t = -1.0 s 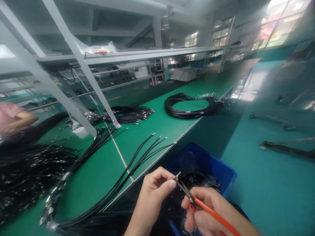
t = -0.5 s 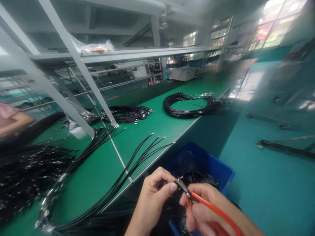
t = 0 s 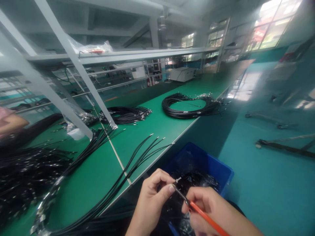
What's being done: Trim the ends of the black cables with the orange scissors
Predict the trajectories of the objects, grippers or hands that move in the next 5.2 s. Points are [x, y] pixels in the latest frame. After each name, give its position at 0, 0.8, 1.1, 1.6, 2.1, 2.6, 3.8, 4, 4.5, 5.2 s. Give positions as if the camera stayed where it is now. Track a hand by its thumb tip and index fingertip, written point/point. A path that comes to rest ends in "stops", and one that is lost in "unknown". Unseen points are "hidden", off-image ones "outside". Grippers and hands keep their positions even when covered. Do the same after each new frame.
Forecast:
orange-handled scissors: [198, 210] [205, 191] [198, 206] [197, 200] [198, 207] [198, 187] [189, 194] [196, 198] [197, 189] [199, 206]
black cable with metal tip: [174, 184] [179, 180] [172, 179] [175, 180] [174, 179] [181, 193] [178, 188] [177, 184] [174, 188] [168, 193]
left hand: [176, 185]/[175, 187] [178, 185]/[176, 191] [174, 182]/[171, 186] [177, 183]/[173, 188] [175, 183]/[172, 186] [181, 189]/[179, 195] [180, 185]/[177, 193] [176, 184]/[174, 192] [175, 186]/[173, 194] [172, 186]/[173, 194]
right hand: [188, 225]/[186, 212] [189, 181]/[191, 173] [189, 217]/[181, 209] [191, 204]/[181, 201] [187, 219]/[184, 210] [177, 181]/[183, 170] [183, 185]/[184, 173] [188, 182]/[191, 171] [180, 183]/[184, 168] [192, 210]/[184, 209]

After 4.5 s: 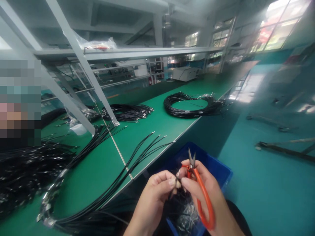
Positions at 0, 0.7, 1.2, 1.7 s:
orange-handled scissors: [198, 184] [199, 200] [197, 198] [200, 202]
black cable with metal tip: [176, 183] [170, 187] [171, 186] [172, 184]
right hand: [181, 177]/[186, 164] [193, 203]/[184, 202] [192, 207]/[182, 202] [195, 216]/[185, 208]

